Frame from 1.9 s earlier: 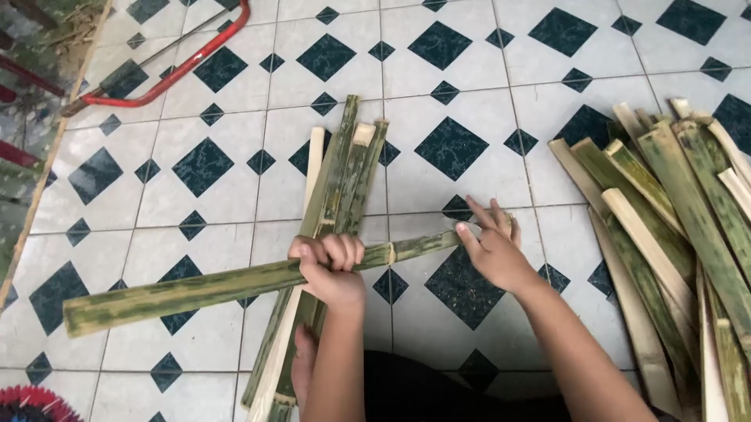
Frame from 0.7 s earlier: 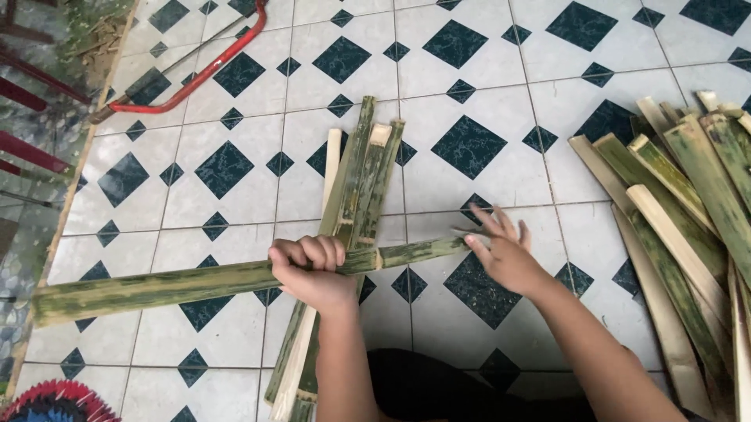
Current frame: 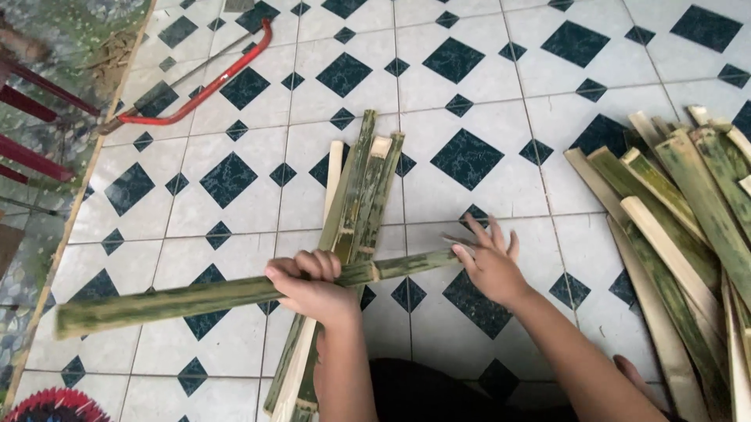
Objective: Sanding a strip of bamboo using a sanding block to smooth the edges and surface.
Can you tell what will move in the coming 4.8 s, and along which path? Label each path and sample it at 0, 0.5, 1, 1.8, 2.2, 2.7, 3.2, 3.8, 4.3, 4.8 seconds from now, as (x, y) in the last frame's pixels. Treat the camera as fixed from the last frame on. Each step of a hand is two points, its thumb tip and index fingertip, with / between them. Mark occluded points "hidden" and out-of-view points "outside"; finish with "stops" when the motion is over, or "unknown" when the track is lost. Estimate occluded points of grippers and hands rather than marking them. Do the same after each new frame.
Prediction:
long split bamboo strip: (299, 284) (322, 280) (311, 283) (309, 279) (305, 267) (309, 260) (315, 268) stops
folded grey sandpaper: (466, 244) (435, 262) (464, 259) (439, 252) (467, 246) (460, 239) (460, 246) (471, 238) (471, 241) (478, 236)
left hand: (268, 261)/(295, 281) (289, 289)/(314, 271) (249, 278)/(284, 285) (244, 302)/(290, 282) (244, 290)/(297, 271) (277, 257)/(300, 253) (303, 255)/(317, 242) (313, 249)/(332, 233) (307, 251)/(328, 235) (304, 248)/(325, 233)
right hand: (456, 249)/(461, 248) (428, 268)/(409, 251) (447, 254)/(447, 271) (429, 255)/(415, 244) (455, 248)/(444, 234) (451, 246)/(440, 232) (450, 250)/(434, 234) (458, 239)/(458, 251) (455, 242)/(452, 246) (466, 236)/(456, 230)

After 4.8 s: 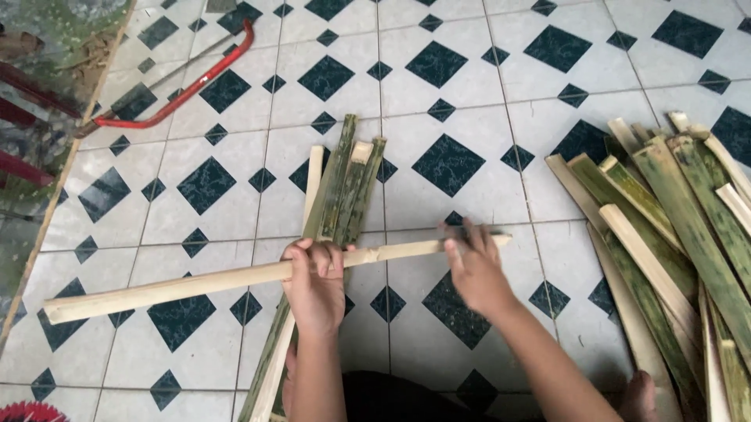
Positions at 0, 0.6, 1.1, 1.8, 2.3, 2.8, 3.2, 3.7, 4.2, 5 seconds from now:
long split bamboo strip: (296, 268) (297, 266) (299, 272) (295, 300) (312, 309) (312, 311) (312, 310) (311, 306) (320, 305) (333, 301)
folded grey sandpaper: (462, 236) (464, 238) (465, 234) (494, 219) (507, 213) (498, 216) (490, 224) (503, 220) (417, 280) (420, 278)
left hand: (287, 250)/(307, 235) (289, 247)/(311, 239) (285, 246)/(315, 254) (263, 283)/(295, 314) (268, 317)/(302, 337) (265, 323)/(300, 337) (282, 296)/(303, 324) (274, 305)/(303, 323) (286, 307)/(309, 324) (316, 328)/(312, 328)
right hand: (450, 236)/(441, 230) (449, 238)/(439, 225) (450, 238)/(451, 251) (495, 213)/(483, 236) (507, 211)/(494, 207) (497, 214)/(481, 211) (507, 208)/(483, 204) (514, 209)/(499, 206) (429, 291)/(400, 262) (428, 276)/(410, 263)

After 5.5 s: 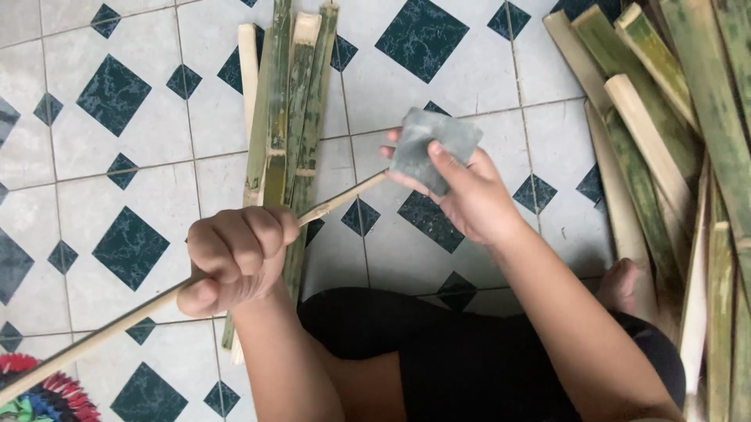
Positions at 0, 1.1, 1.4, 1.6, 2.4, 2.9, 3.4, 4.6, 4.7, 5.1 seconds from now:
long split bamboo strip: (241, 256) (241, 250) (244, 248) (244, 247) (261, 291) (253, 272) (256, 287) (212, 269) (214, 269) (199, 269)
folded grey sandpaper: (434, 150) (433, 171) (422, 146) (417, 157) (371, 199) (380, 170) (382, 168) (379, 160) (366, 173) (387, 149)
left hand: (218, 300)/(223, 284) (211, 284)/(227, 285) (214, 279)/(230, 281) (225, 292)/(225, 278) (264, 362)/(247, 319) (271, 305)/(251, 296) (277, 321)/(252, 318) (203, 303)/(204, 290) (206, 306)/(208, 289) (191, 291)/(202, 284)
right hand: (433, 142)/(408, 119) (488, 113)/(398, 110) (431, 147)/(429, 98) (427, 149)/(418, 112) (370, 215)/(343, 200) (379, 210)/(353, 184) (382, 210)/(360, 170) (398, 187)/(375, 139) (371, 204)/(340, 169) (389, 175)/(358, 154)

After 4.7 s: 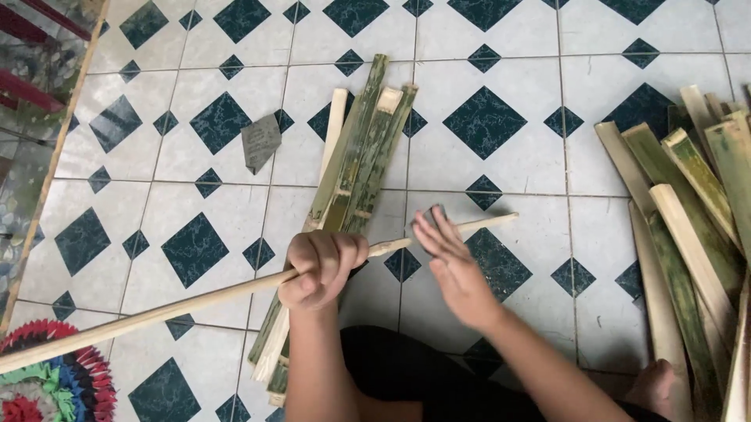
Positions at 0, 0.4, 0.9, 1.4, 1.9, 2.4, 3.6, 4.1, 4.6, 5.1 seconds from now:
long split bamboo strip: (317, 265) (305, 263) (300, 265) (291, 257) (291, 249) (290, 250) (285, 256) (290, 267) (288, 251) (298, 248)
folded grey sandpaper: (432, 226) (452, 211) (431, 223) (432, 223) (441, 225) (454, 221) (435, 226) (444, 220) (447, 220) (431, 222)
left hand: (312, 286)/(301, 283) (303, 274)/(297, 279) (295, 264)/(300, 283) (279, 228)/(297, 269) (273, 219)/(292, 260) (271, 220)/(289, 260) (274, 227)/(295, 265) (274, 231)/(311, 271) (324, 223)/(320, 235) (345, 224)/(332, 232)
right hand: (430, 253)/(413, 219) (449, 233)/(428, 211) (435, 249)/(412, 219) (434, 250)/(418, 215) (438, 247)/(427, 220) (459, 243)/(438, 211) (447, 256)/(417, 221) (456, 251)/(430, 207) (456, 257)/(434, 210) (447, 269)/(421, 217)

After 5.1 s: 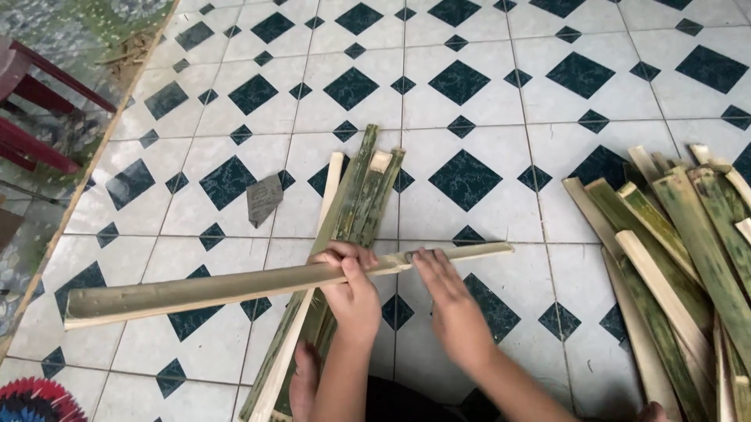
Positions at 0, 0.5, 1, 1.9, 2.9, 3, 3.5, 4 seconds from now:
long split bamboo strip: (311, 277) (314, 286) (317, 279) (313, 294) stops
folded grey sandpaper: (425, 260) (436, 259) (441, 256) (428, 259) stops
left hand: (352, 257)/(341, 263) (359, 261)/(347, 273) (355, 258)/(341, 266) (348, 269)/(341, 277) (341, 270)/(334, 278) (339, 269)/(332, 278) (342, 270)/(336, 278) (336, 270)/(329, 279)
right hand: (442, 303)/(416, 255) (446, 303)/(423, 255) (448, 293)/(430, 251) (436, 289)/(415, 252) (435, 294)/(409, 255) (440, 295)/(416, 253) (432, 295)/(416, 255) (425, 282)/(416, 251)

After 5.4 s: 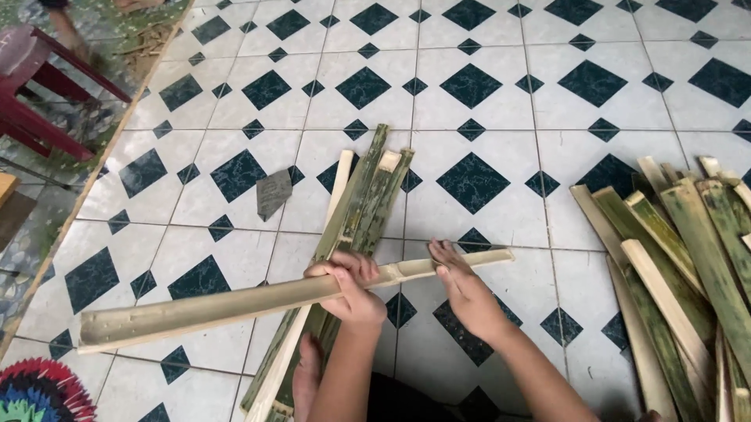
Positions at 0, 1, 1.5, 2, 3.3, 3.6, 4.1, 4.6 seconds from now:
folded grey sandpaper: (444, 253) (432, 258) (451, 250) (436, 257) (434, 258) (431, 259) (444, 254) (429, 259)
right hand: (438, 272)/(429, 249) (437, 275)/(420, 255) (453, 252)/(438, 240) (443, 270)/(423, 250) (439, 280)/(419, 269) (433, 285)/(418, 259) (443, 270)/(428, 252) (440, 274)/(417, 257)

